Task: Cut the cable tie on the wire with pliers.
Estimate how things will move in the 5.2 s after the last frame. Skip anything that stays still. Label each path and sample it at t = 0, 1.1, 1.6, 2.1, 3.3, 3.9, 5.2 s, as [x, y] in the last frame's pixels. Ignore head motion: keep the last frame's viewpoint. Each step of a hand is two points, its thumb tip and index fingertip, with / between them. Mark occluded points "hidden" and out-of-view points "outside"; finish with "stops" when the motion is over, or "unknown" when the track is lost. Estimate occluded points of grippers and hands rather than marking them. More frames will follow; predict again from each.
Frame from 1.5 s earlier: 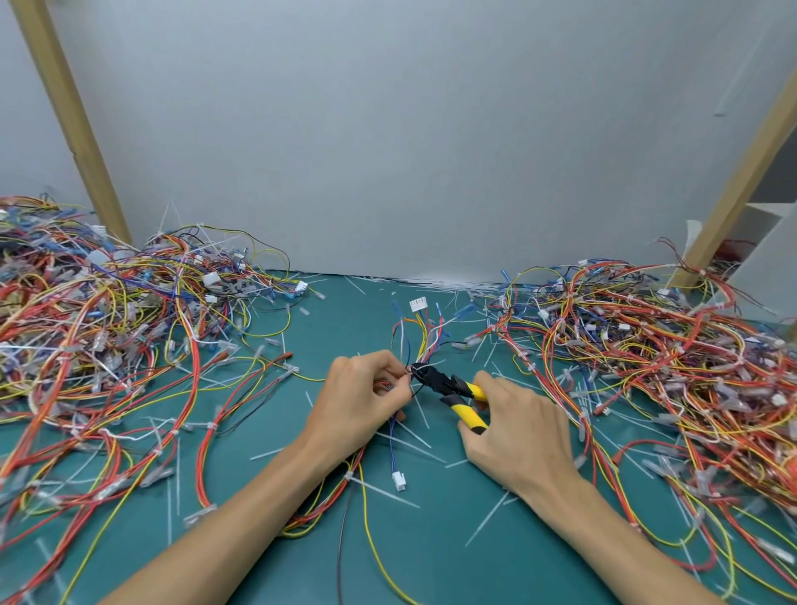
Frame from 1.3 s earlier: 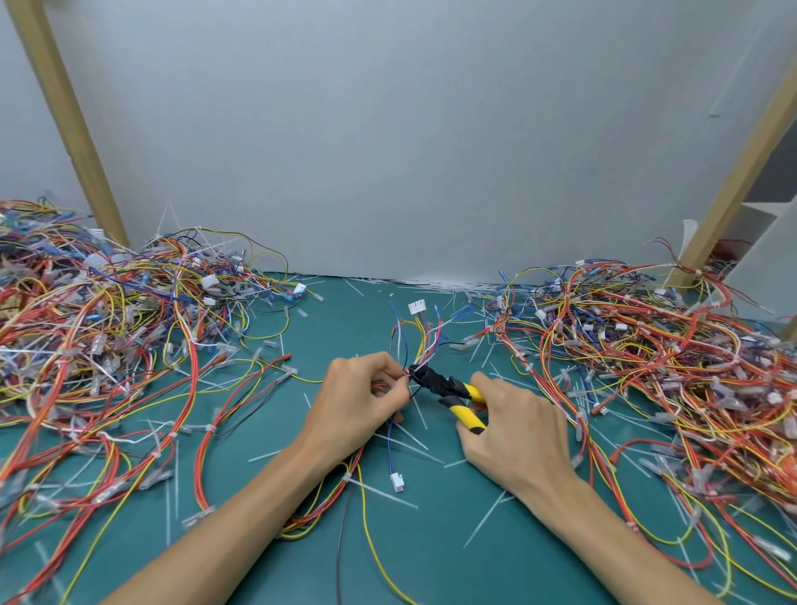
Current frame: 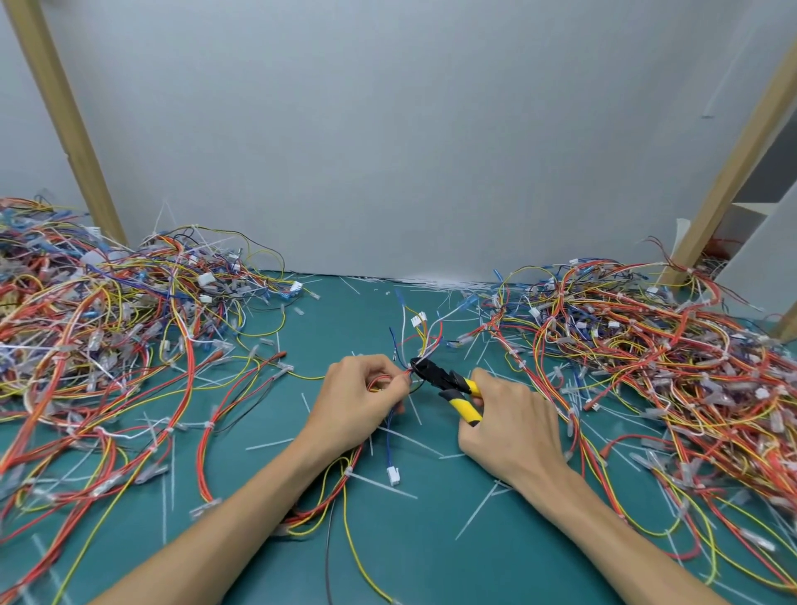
yellow and black cutting pliers: [452, 387] [451, 384] [451, 388] [452, 388] [453, 390] [497, 357] [485, 351]
left hand: [407, 377]/[402, 400] [411, 377]/[407, 393] [407, 381]/[406, 396] [409, 381]/[406, 398] [409, 382]/[407, 397] [405, 378]/[404, 395] [371, 372]/[374, 330]
right hand: [464, 415]/[482, 410] [468, 414]/[480, 404] [466, 416]/[481, 408] [466, 416]/[482, 408] [475, 423]/[482, 410] [488, 392]/[498, 383] [476, 384]/[494, 334]

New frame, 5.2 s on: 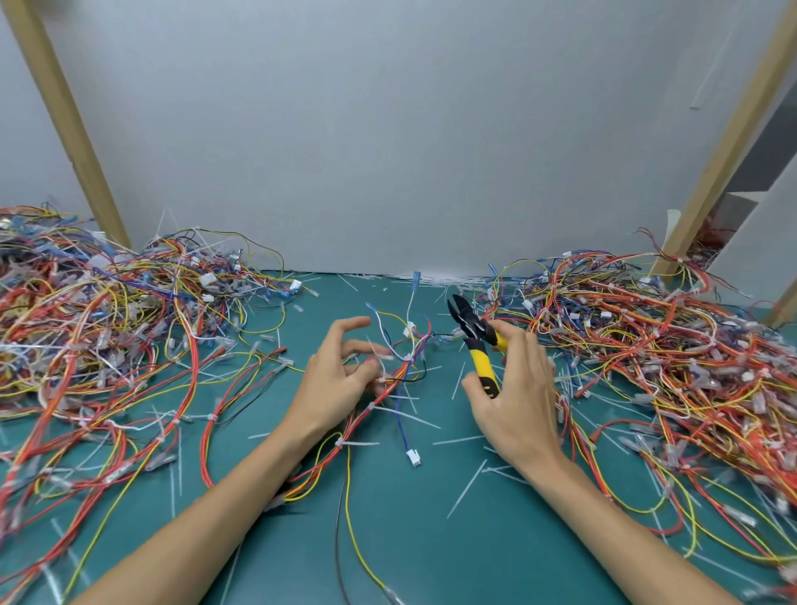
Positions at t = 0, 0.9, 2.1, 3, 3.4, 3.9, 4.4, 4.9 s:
yellow and black cutting pliers: [478, 342] [484, 354] [475, 343] [440, 371] [439, 378] [443, 378] stops
left hand: [370, 364]/[372, 325] [363, 368]/[377, 387] [397, 368]/[387, 377] [383, 357]/[388, 365] [386, 358]/[387, 365] [383, 365]/[385, 387] [384, 368]/[384, 392] [391, 366]/[383, 385]
right hand: [470, 373]/[487, 325] [476, 382]/[469, 360] [458, 365]/[465, 354] [445, 400]/[454, 361] [442, 408]/[448, 365] [452, 407]/[454, 371] [449, 405]/[462, 385] [444, 394]/[466, 392]

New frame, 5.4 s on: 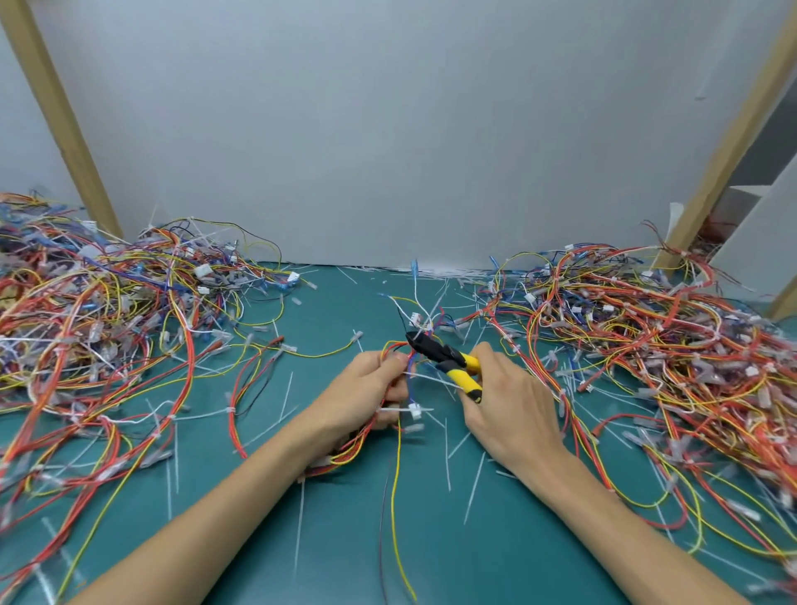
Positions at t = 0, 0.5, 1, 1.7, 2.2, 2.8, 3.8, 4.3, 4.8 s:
yellow and black cutting pliers: [453, 363] [453, 365] [449, 366] [453, 366] [457, 371] [460, 374] [459, 374] [472, 358] [501, 338]
left hand: [407, 355]/[403, 376] [405, 358]/[408, 389] [401, 351]/[405, 383] [407, 356]/[405, 386] [408, 359]/[409, 389] [409, 361]/[407, 393] [409, 361]/[407, 394] [414, 363]/[425, 396] [400, 379]/[407, 354]
right hand: [455, 387]/[481, 373] [453, 390]/[464, 359] [452, 395]/[465, 359] [456, 396]/[468, 363] [463, 395]/[481, 390] [467, 394]/[486, 396] [469, 393]/[490, 398] [479, 385]/[498, 390] [496, 368]/[510, 373]

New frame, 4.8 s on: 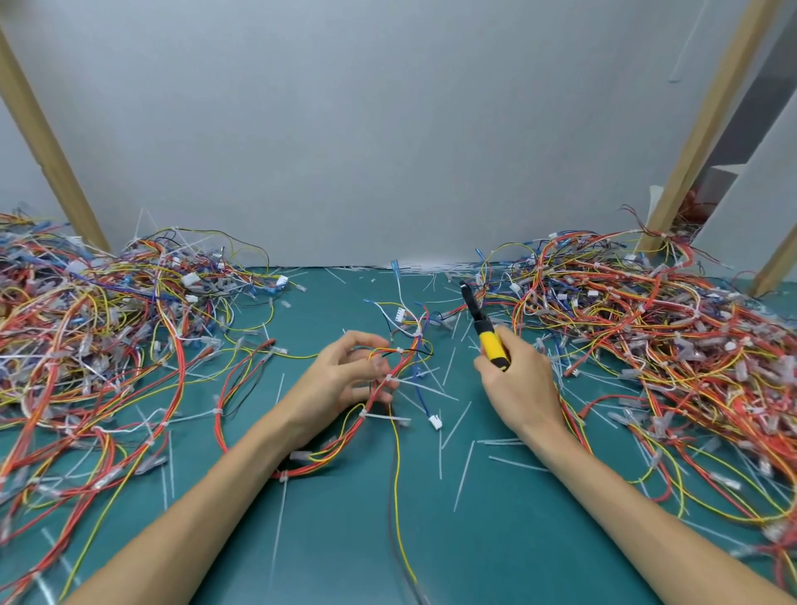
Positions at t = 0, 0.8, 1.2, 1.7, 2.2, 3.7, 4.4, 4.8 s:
yellow and black cutting pliers: [484, 328] [461, 288] [462, 350] [526, 310] [496, 313] [472, 329] stops
multicolored wire harness with cable ties: [376, 392] [340, 375] [337, 381] [353, 380] [350, 379] [409, 396] [410, 394] [419, 399]
left hand: [386, 373]/[392, 349] [326, 336]/[339, 321] [316, 339]/[331, 322] [351, 345]/[366, 336] [354, 342]/[372, 323] [382, 313]/[389, 296] [392, 354]/[385, 348] [394, 383]/[390, 378]
right hand: [480, 358]/[494, 361] [460, 320]/[467, 314] [443, 399]/[434, 378] [503, 341]/[496, 325] [473, 326]/[465, 318] [431, 350]/[437, 335] [431, 351]/[441, 339] [430, 359]/[442, 341]

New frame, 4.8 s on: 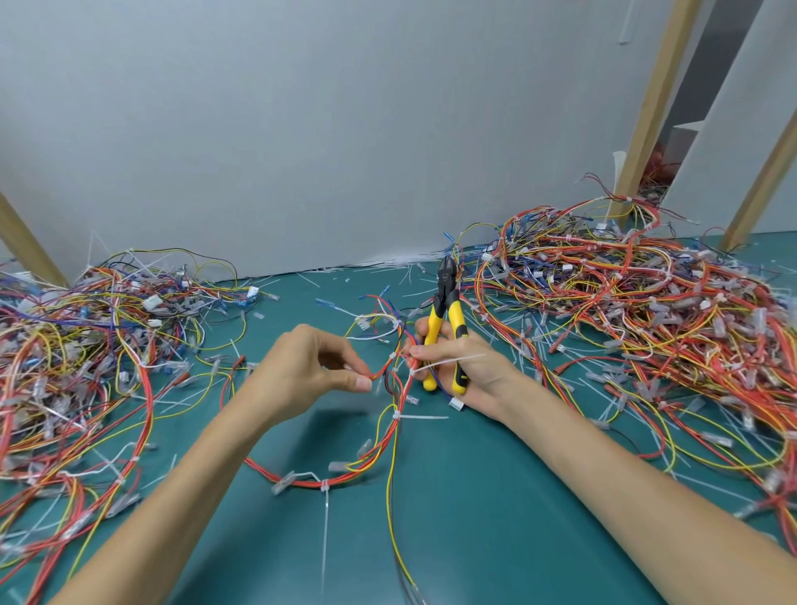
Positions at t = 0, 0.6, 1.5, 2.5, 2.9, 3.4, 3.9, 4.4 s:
yellow and black cutting pliers: [446, 319] [446, 318] [447, 319] [462, 313] [409, 342] [406, 375] [404, 374] [397, 382]
multicolored wire harness with cable ties: [400, 399] [395, 396] [393, 395] [351, 382] [332, 380] [342, 393] [346, 399] [350, 399]
left hand: [372, 386]/[366, 382] [358, 364]/[358, 374] [337, 313]/[343, 323] [358, 348]/[349, 358] [338, 335]/[337, 345] [356, 355]/[348, 367] [363, 363]/[353, 376] [369, 363]/[358, 375]
right hand: [408, 356]/[417, 337] [403, 354]/[417, 336] [406, 349]/[416, 335] [445, 302]/[427, 316] [402, 324]/[370, 363] [385, 350]/[381, 407] [383, 350]/[380, 407] [367, 369]/[381, 402]

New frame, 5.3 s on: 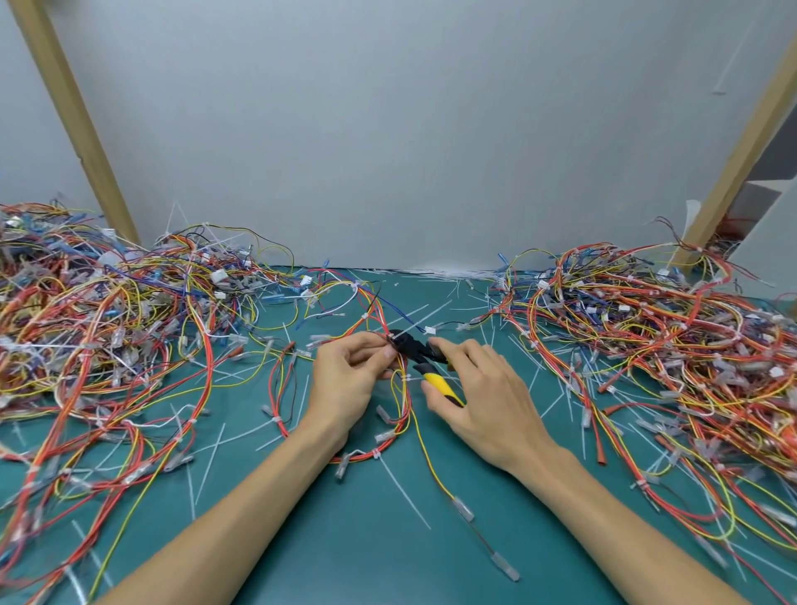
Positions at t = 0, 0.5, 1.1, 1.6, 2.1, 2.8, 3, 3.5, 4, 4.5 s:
yellow and black cutting pliers: [430, 367] [425, 366] [434, 366] [436, 368] [440, 368] [441, 368] [440, 367] [441, 368] [474, 346] [520, 336]
multicolored wire harness with cable ties: [400, 380] [399, 379] [406, 381] [408, 384] [408, 383] [410, 383] [409, 382] [409, 383] [414, 384] [418, 387]
left hand: [391, 353]/[397, 351] [390, 352]/[396, 351] [397, 353]/[403, 353] [400, 357]/[404, 357] [401, 357]/[405, 357] [404, 359]/[408, 359] [405, 358]/[409, 360] [405, 358]/[408, 362] [409, 359]/[412, 364] [414, 360]/[419, 373]
right hand: [424, 386]/[431, 341] [418, 385]/[427, 347] [423, 375]/[442, 375] [425, 380]/[438, 363] [430, 374]/[458, 387] [428, 375]/[462, 383] [427, 374]/[462, 384] [428, 373]/[463, 383] [461, 345]/[480, 376] [507, 327]/[495, 346]

